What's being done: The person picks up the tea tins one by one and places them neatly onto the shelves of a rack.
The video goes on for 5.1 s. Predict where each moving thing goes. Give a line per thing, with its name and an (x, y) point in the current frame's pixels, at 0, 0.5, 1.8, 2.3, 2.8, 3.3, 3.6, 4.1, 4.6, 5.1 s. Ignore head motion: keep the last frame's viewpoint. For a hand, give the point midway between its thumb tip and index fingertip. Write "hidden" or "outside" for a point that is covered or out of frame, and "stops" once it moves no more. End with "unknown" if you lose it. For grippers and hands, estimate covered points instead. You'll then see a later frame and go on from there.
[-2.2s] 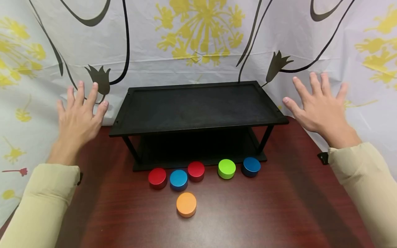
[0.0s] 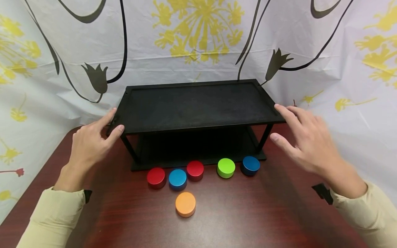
right hand: (277, 121) (273, 132) (253, 155) (251, 160) (248, 164) stops

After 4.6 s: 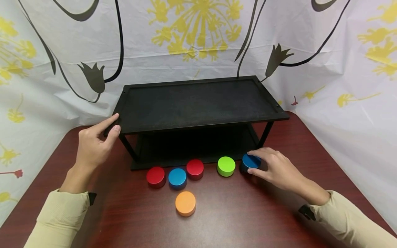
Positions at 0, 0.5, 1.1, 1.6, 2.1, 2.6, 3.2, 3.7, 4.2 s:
blue round tea tin: (251, 163) (250, 162) (251, 154) (255, 146) (260, 131) (268, 116) (271, 105) (270, 101) (268, 102)
right hand: (252, 163) (252, 162) (253, 156) (257, 148) (261, 132) (269, 116) (271, 104) (272, 98) (270, 98)

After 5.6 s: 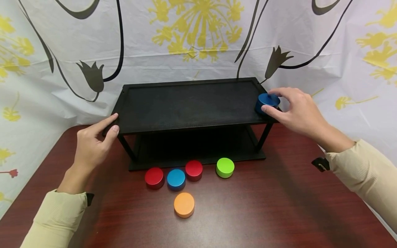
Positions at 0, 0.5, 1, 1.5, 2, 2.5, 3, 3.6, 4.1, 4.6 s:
right hand: (270, 101) (277, 101) (279, 115) (272, 129) (264, 139) (251, 150) (240, 159) (234, 164) (229, 165) (226, 168)

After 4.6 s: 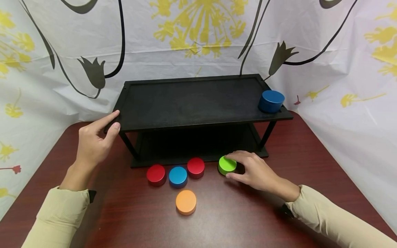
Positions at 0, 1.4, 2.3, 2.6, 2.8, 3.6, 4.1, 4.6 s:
lime green round tea tin: (227, 165) (227, 167) (232, 160) (233, 157) (235, 155) (241, 138) (243, 121) (244, 114)
right hand: (229, 166) (230, 168) (235, 162) (236, 159) (237, 157) (245, 139) (248, 122) (248, 115)

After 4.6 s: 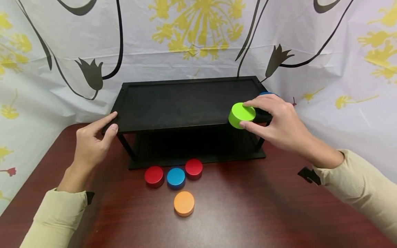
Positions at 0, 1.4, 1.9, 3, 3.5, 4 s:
lime green round tea tin: (242, 116) (243, 105) stops
right hand: (246, 116) (247, 104) (245, 104) (245, 104) (245, 104) (247, 101)

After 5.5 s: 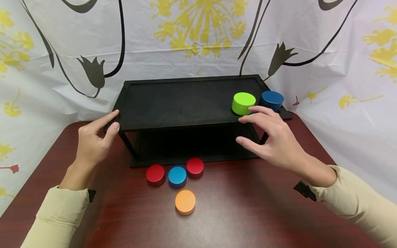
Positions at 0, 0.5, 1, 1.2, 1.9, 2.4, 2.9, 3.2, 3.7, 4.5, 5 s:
right hand: (243, 131) (236, 143) (227, 156) (223, 161) (213, 175) (206, 182) (199, 190) (196, 193) (189, 199) (185, 205) (187, 203)

